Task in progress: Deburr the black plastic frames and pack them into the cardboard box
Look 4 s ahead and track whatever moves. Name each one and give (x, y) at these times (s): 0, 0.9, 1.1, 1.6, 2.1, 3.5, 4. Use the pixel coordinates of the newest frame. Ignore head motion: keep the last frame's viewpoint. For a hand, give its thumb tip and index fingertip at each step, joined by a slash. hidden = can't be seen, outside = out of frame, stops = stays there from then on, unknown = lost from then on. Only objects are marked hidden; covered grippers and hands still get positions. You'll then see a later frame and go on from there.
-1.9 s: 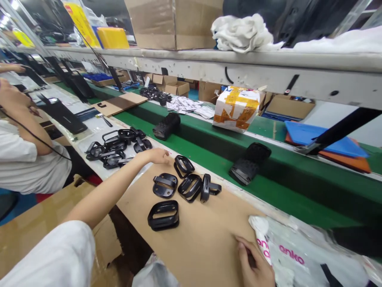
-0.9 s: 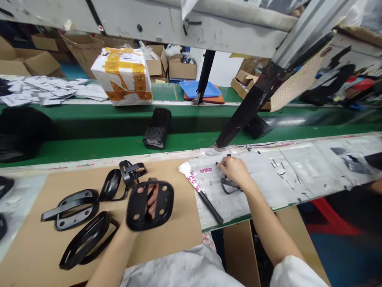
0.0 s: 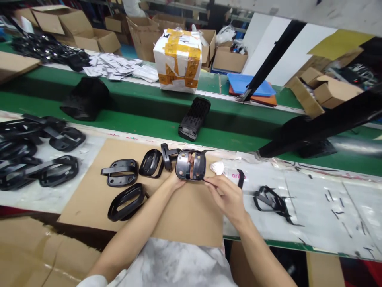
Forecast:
black plastic frame with handle: (190, 165) (200, 169) (201, 170) (200, 173) (203, 175) (213, 181) (205, 178)
U-shaped black plastic strip: (204, 162) (196, 170) (195, 172) (194, 173) (201, 177) (202, 174) (196, 171)
left hand: (194, 156)/(192, 161) (201, 166)/(198, 162) (198, 158)/(198, 164) (196, 157)/(198, 163) unknown
right hand: (211, 184)/(205, 180) (203, 186)/(196, 180) (205, 190)/(197, 183) (199, 191)/(192, 184) (207, 191)/(203, 184) (207, 191)/(219, 161) (200, 190)/(205, 159)

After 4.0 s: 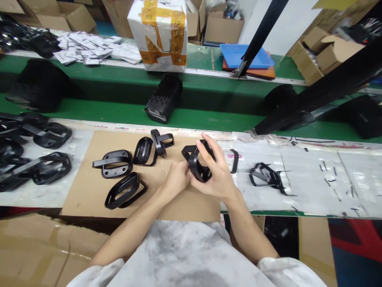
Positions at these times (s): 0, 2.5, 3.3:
left hand: (191, 169)/(195, 173) (186, 157)/(185, 156) (198, 162)/(194, 166)

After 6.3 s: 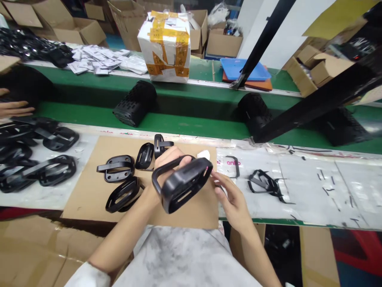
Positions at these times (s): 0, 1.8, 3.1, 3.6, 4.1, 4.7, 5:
black plastic frame with handle: (184, 184) hidden outside hidden hidden hidden hidden
black plastic frame with handle: (124, 195) (124, 195) (124, 195) hidden hidden (183, 167) (187, 169)
U-shaped black plastic strip: (237, 167) (237, 167) (237, 167) (237, 167) (236, 163) (211, 160) (205, 157)
right hand: (215, 189)/(211, 173) (169, 217)/(160, 212) (149, 214)/(140, 221) (184, 194)/(179, 194) (237, 176)/(233, 176) (220, 183)/(221, 181) (210, 177)/(210, 175)

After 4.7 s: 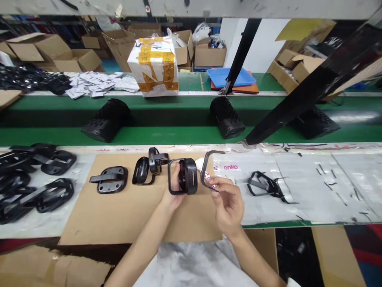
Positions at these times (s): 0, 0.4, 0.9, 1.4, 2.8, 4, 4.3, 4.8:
black plastic frame with handle: (184, 176) (188, 177) (194, 179) (189, 165) (199, 175) (204, 180) (205, 178) (211, 166)
U-shaped black plastic strip: (205, 167) (199, 165) (199, 159) (196, 164) (191, 176) (189, 176) (189, 176) (197, 161)
left hand: (182, 159)/(190, 167) (196, 172)/(196, 173) (179, 177)/(188, 171) (186, 157)/(189, 160) (192, 168)/(192, 164) (190, 162)/(191, 170) (189, 160)/(196, 170) (201, 174)/(202, 171)
right hand: (215, 190)/(216, 188) (206, 185)/(206, 183) (208, 168)/(210, 169) (204, 183)/(199, 181) (190, 182)/(206, 153) (201, 182)/(199, 155) (200, 180)/(202, 153) (200, 168)/(212, 144)

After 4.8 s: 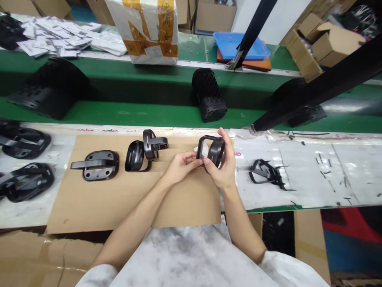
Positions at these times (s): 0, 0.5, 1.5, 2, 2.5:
black plastic frame with handle: (211, 152) (212, 152) (213, 157) (205, 158) (190, 172)
left hand: (206, 163)/(205, 159) (205, 162)/(204, 158) (194, 158)/(196, 165) (202, 164)/(200, 161) (192, 153)/(192, 161)
right hand: (206, 158)/(221, 129) (208, 159)/(221, 130) (219, 160)/(218, 128) (193, 173)/(206, 133) (203, 166)/(200, 156)

